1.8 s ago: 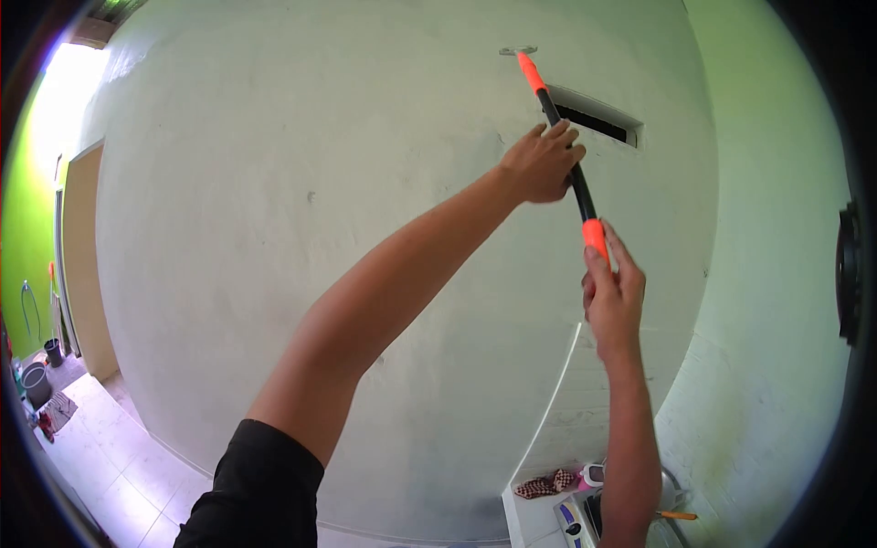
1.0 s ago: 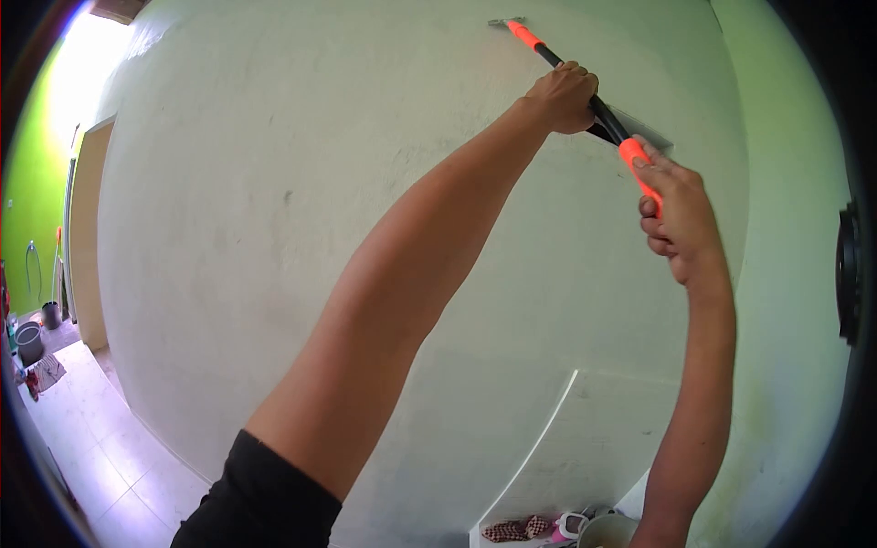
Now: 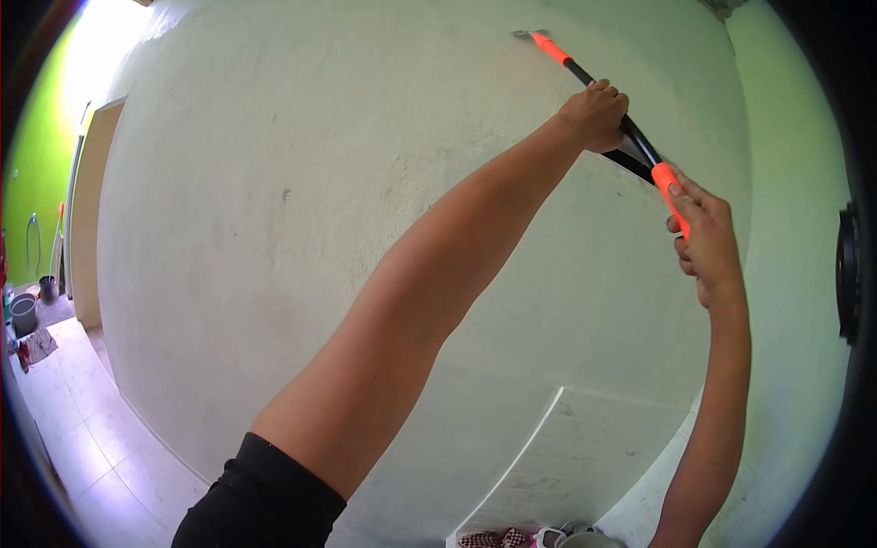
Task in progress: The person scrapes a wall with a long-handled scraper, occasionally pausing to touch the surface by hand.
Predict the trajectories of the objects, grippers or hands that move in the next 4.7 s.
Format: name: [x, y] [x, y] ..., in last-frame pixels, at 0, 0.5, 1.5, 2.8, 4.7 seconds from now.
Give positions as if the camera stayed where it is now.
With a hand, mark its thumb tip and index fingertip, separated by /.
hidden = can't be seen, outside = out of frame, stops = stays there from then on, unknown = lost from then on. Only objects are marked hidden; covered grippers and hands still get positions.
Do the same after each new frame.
long-handled orange and black scraper: [606, 104] [622, 67] [648, 100] [509, 251] [331, 546]
left hand: [616, 131]/[612, 112] [657, 88]/[632, 72] [663, 113]/[639, 102] [505, 240]/[496, 232] outside
right hand: [673, 183]/[669, 170] [712, 105]/[722, 116] [734, 152]/[730, 158] [521, 412]/[519, 382] outside

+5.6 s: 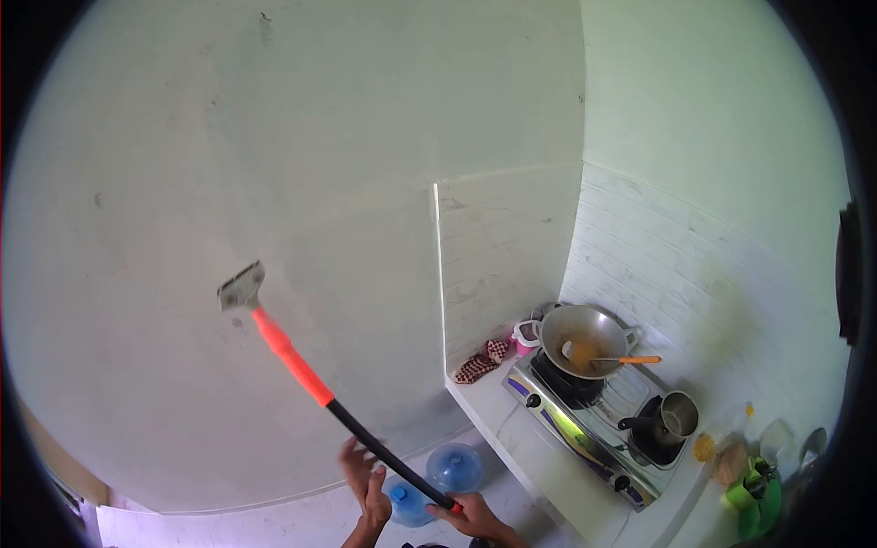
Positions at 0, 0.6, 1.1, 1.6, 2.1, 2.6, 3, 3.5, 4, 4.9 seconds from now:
long-handled orange and black scraper: [345, 418] [346, 375] [475, 302] [476, 281] [482, 261] [504, 165] [493, 191] [504, 138] [509, 110] [477, 145]
left hand: [387, 467]/[363, 440] [404, 476]/[403, 454] [486, 403]/[487, 385] [495, 383]/[503, 392] [508, 366]/[520, 381] [537, 277]/[548, 293] [529, 308]/[541, 324] [538, 244]/[554, 267] [546, 194]/[560, 218] [514, 252]/[533, 273]
right hand: [431, 511]/[438, 508] [437, 460]/[434, 442] [469, 270]/[474, 245] [470, 252]/[477, 229] [478, 234]/[488, 208] [486, 125]/[489, 111] [480, 157]/[487, 138] [481, 89]/[480, 80] [477, 53]/[470, 55] [442, 79]/[440, 60]

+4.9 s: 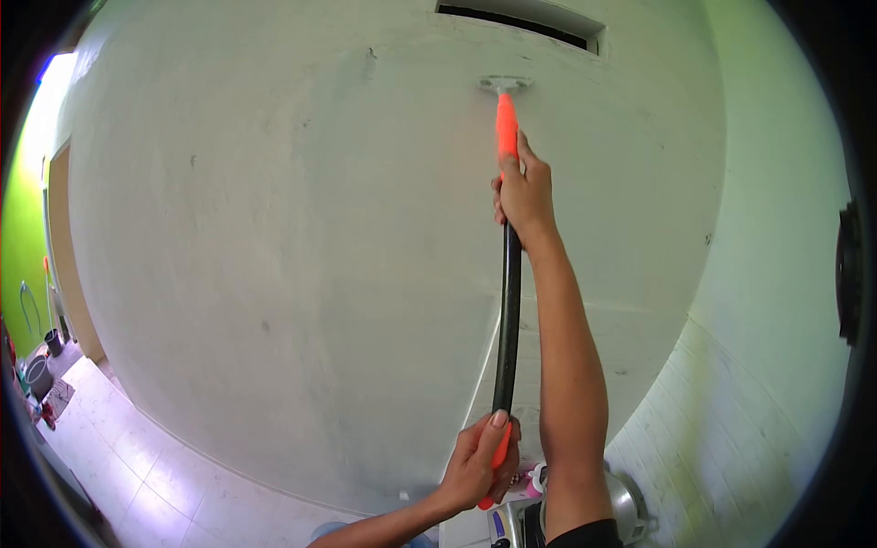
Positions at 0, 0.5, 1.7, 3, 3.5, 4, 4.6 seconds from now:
long-handled orange and black scraper: [511, 247] [498, 223] [461, 257] [382, 329] [381, 327] [384, 323] [391, 325]
left hand: [496, 407]/[513, 441] [484, 383]/[502, 419] [443, 409]/[460, 441] [355, 475]/[372, 502] [358, 488]/[375, 524] [361, 489]/[378, 518] [374, 489]/[390, 522]
right hand: [502, 149]/[515, 126] [490, 131]/[504, 113] [465, 163]/[484, 144] [380, 238]/[406, 206] [378, 239]/[412, 210] [381, 239]/[414, 210] [392, 233]/[417, 206]

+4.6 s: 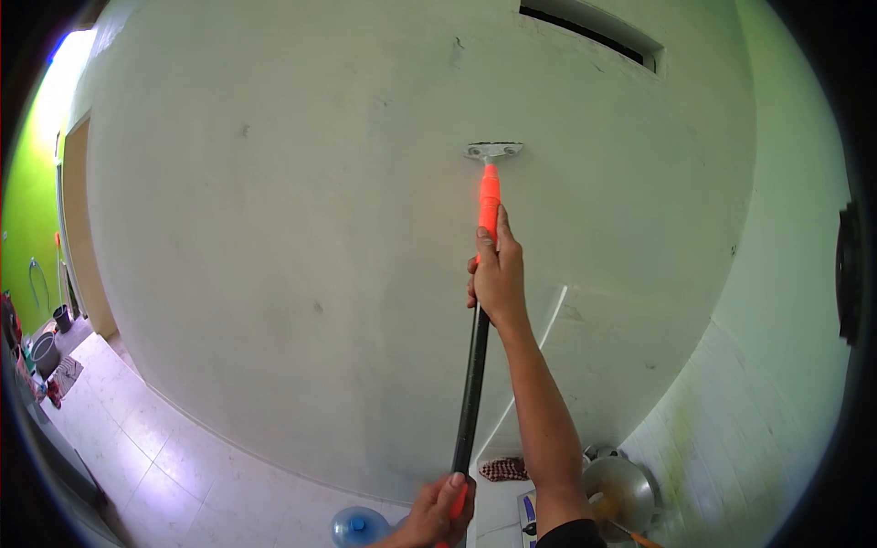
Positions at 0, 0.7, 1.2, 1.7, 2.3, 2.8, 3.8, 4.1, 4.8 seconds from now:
long-handled orange and black scraper: [482, 312] [453, 260] [441, 276] [401, 496] [399, 536] outside [392, 523] [405, 526] [401, 530]
left hand: [453, 469]/[462, 502] [429, 418]/[442, 453] [415, 424]/[431, 448] [262, 426]/[284, 415] [282, 454]/[283, 447] [282, 457]/[285, 471] [361, 490]/[496, 421] [382, 466]/[532, 405] [352, 465]/[513, 398]
right hand: [483, 227]/[500, 204] [459, 180]/[479, 161] [444, 201]/[465, 180] [371, 485]/[366, 457] [364, 532]/[356, 502] [371, 540]/[362, 509] [397, 542]/[395, 517] [414, 543]/[409, 520] outside/[406, 513]

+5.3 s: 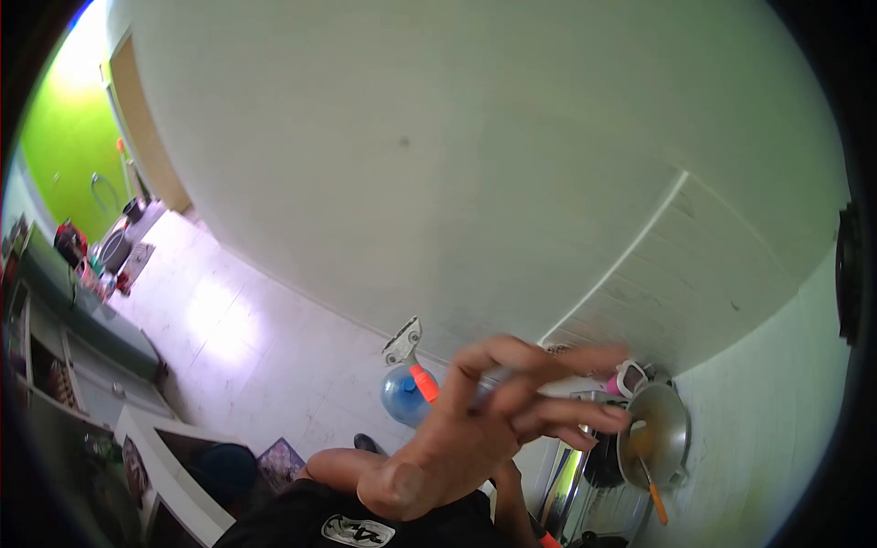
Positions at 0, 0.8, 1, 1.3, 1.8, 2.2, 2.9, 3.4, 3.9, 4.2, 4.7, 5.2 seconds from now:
long-handled orange and black scraper: [441, 408] [398, 413] [395, 421] [350, 401] [266, 393] [243, 365] [181, 278] [143, 261] [128, 248] [123, 253] [128, 240] [125, 182]
left hand: [308, 456]/[531, 334] [267, 529]/[289, 390] [346, 451]/[343, 416] [281, 426]/[286, 414] [200, 409]/[202, 400] [190, 383]/[194, 379] [113, 255]/[119, 251] [44, 223]/[52, 192] [34, 225]/[39, 202] [33, 229]/[37, 209] [53, 207]/[57, 199] [97, 180]/[99, 178]
right hand: [443, 425]/[447, 387] [405, 433]/[399, 404] [393, 428]/[386, 399] [333, 404]/[333, 380] [256, 400]/[256, 384] [233, 373]/[236, 358] [175, 284]/[180, 278] [149, 264]/[153, 258] [131, 259]/[138, 252] [126, 260]/[132, 254] [124, 245]/[128, 244] [121, 180]/[127, 173]

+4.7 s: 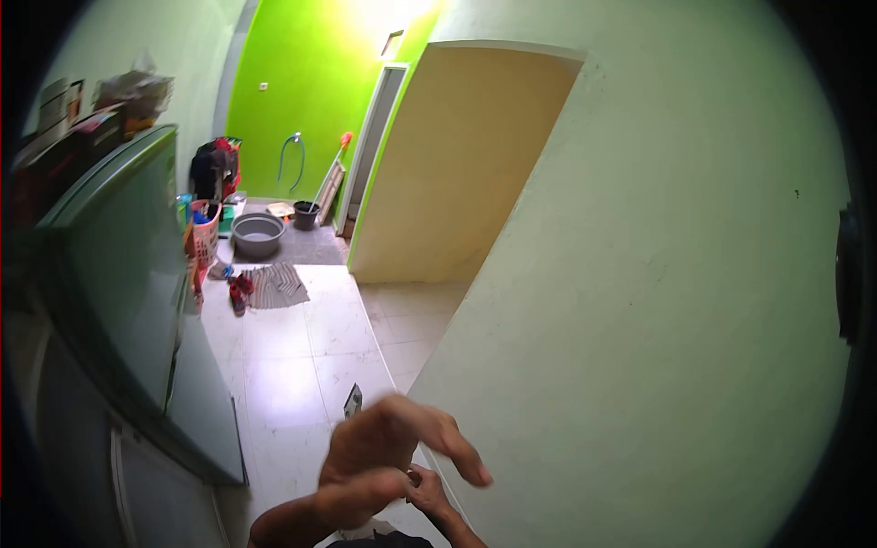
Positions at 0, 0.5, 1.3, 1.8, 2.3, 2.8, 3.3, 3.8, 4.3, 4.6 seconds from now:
long-handled orange and black scraper: [408, 474] [462, 346] [430, 172] [436, 157] [487, 178] [507, 162] [504, 164] stops
left hand: [391, 487]/[436, 442] [467, 336]/[470, 333] [396, 229]/[402, 234] [388, 197]/[397, 203] [408, 216]/[429, 221] [426, 192]/[448, 195] [428, 185]/[448, 190] [425, 182]/[447, 188] stops
right hand: [397, 479]/[396, 471] [455, 331]/[466, 324] [426, 159]/[443, 149] [424, 147]/[446, 146] [520, 155]/[532, 163] [555, 141]/[566, 150] [558, 148]/[559, 156] stops

